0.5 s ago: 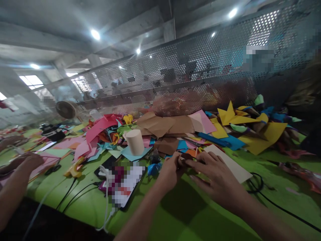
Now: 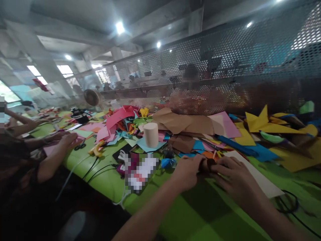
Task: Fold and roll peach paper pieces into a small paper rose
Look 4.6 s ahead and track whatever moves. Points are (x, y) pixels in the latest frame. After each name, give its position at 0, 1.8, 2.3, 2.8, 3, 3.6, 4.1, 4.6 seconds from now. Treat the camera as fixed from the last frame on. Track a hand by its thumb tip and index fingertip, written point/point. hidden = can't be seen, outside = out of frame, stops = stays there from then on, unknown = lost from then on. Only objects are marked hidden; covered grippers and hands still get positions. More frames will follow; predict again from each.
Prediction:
beige tissue roll: (151, 135) (204, 182) (178, 158) (147, 126) (147, 128) (147, 134) stops
beige tissue sheet: hidden (236, 168) (267, 174) (236, 163) (231, 162) (224, 164) (218, 177) (212, 170)
brown paper cone: (207, 166) hidden (193, 157) (193, 157) (193, 157) (193, 157) (193, 157) hidden
left hand: (202, 174)/(206, 159) (192, 161)/(203, 161) (186, 151)/(172, 139) (154, 127)/(141, 118) (155, 129)/(140, 121) (210, 158)/(208, 153) (202, 168)/(205, 167) (206, 172)/(200, 151)
right hand: (212, 171)/(209, 171) (247, 151)/(233, 150) (281, 149)/(275, 175) (256, 160)/(255, 155) (249, 164)/(246, 155) (243, 164)/(241, 159) (232, 170)/(233, 169) (224, 173)/(222, 164)

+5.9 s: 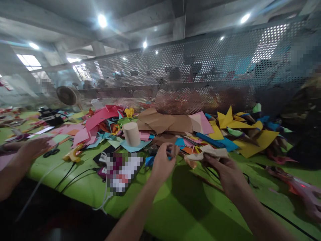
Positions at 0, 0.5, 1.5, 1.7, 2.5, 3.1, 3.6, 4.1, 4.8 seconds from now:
beige tissue sheet: (210, 154) (215, 154) (203, 170) (199, 170) (198, 167) (193, 161) (195, 160) hidden hidden
brown paper cone: (170, 151) (174, 151) (191, 164) (191, 165) (193, 166) (190, 165) (191, 167) (188, 163) (191, 164)
left hand: (175, 156)/(174, 146) (176, 155)/(173, 149) (191, 174)/(197, 163) (190, 174)/(196, 163) (193, 179)/(198, 167) (193, 174)/(196, 164) (191, 175)/(196, 165) (192, 174)/(194, 165) (199, 172)/(197, 166)
right hand: (204, 154)/(204, 154) (210, 154)/(210, 150) (204, 167)/(196, 163) (201, 170)/(193, 166) (202, 166)/(197, 165) (200, 168)/(197, 162) (198, 165)/(195, 165) (196, 168)/(190, 162) (197, 163)/(198, 164)

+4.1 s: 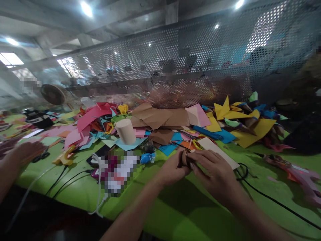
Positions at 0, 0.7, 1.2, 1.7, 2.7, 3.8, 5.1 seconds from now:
left hand: (190, 169)/(191, 160) (197, 167)/(195, 161) (186, 154)/(191, 155) (184, 151)/(192, 155) (185, 151)/(190, 159) (180, 152)/(185, 157) (180, 146)/(190, 162)
right hand: (194, 163)/(187, 157) (195, 158)/(196, 158) (191, 163)/(187, 161) (191, 166)/(185, 161) (190, 168)/(181, 158) (192, 166)/(184, 159) (190, 172)/(181, 162)

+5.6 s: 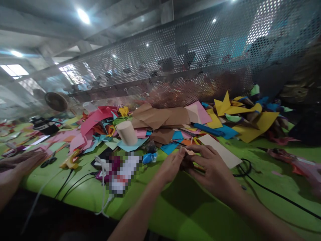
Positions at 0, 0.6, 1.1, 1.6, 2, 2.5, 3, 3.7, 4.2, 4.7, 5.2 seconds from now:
left hand: (184, 148)/(193, 160) (185, 147)/(188, 163) (188, 149)/(193, 158) (180, 145)/(192, 155) (187, 149)/(192, 163) (189, 152)/(194, 163) (192, 179)/(195, 163) (202, 176)/(196, 160) (201, 175)/(198, 163) (201, 172)/(193, 159) (204, 175)/(192, 160)
right hand: (190, 164)/(185, 161) (193, 162)/(188, 162) (194, 164)/(187, 164) (189, 164)/(182, 158) (194, 163)/(184, 163) (196, 165)/(185, 162) (194, 162)/(190, 163) (192, 160)/(186, 155) (196, 163)/(192, 166) (194, 159)/(190, 160) (192, 161)/(184, 159)

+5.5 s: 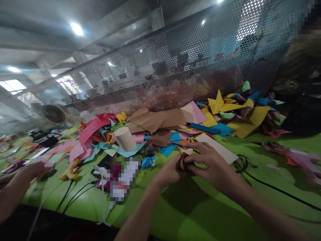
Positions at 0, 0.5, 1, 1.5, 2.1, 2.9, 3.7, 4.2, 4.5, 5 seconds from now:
beige tissue sheet: hidden hidden hidden (163, 147) (173, 152) hidden hidden hidden hidden hidden
brown paper cone: (185, 163) (186, 162) (182, 160) (164, 149) (173, 154) (182, 157) (184, 158) hidden hidden hidden
rolled peach paper piece: (188, 152) (188, 152) (188, 154) (188, 155) (183, 146) (187, 149) (190, 152) (188, 155) (187, 156) (186, 157)
left hand: (200, 177)/(193, 164) (201, 174)/(192, 165) (196, 171)/(188, 160) (176, 153)/(169, 146) (185, 160)/(180, 151) (194, 167)/(186, 151) (197, 167)/(191, 151) (190, 159)/(194, 155) (190, 158)/(195, 159) (183, 152)/(191, 160)
right hand: (189, 162)/(186, 166) (191, 159)/(187, 162) (193, 156)/(189, 155) (192, 157)/(186, 144) (187, 152)/(190, 151) (190, 155)/(192, 156) (188, 155)/(191, 156) (189, 161)/(188, 162) (186, 162)/(188, 166) (187, 162)/(185, 166)

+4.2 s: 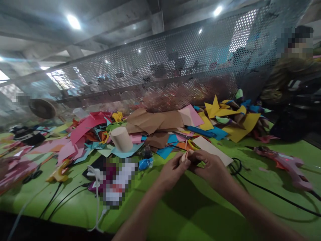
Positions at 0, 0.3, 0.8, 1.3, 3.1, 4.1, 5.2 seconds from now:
rolled peach paper piece: (187, 157) (186, 158) (185, 159) (188, 159) (176, 143) (172, 142) (180, 141)
left hand: (189, 161)/(192, 158) (189, 160)/(193, 161) (183, 154)/(190, 163) (187, 156)/(189, 164) unknown
right hand: (188, 163)/(187, 164) (185, 164)/(187, 168) (187, 164)/(184, 168) (186, 165)/(185, 170) (180, 152)/(172, 150) (177, 146)/(181, 150) (184, 153)/(182, 148)

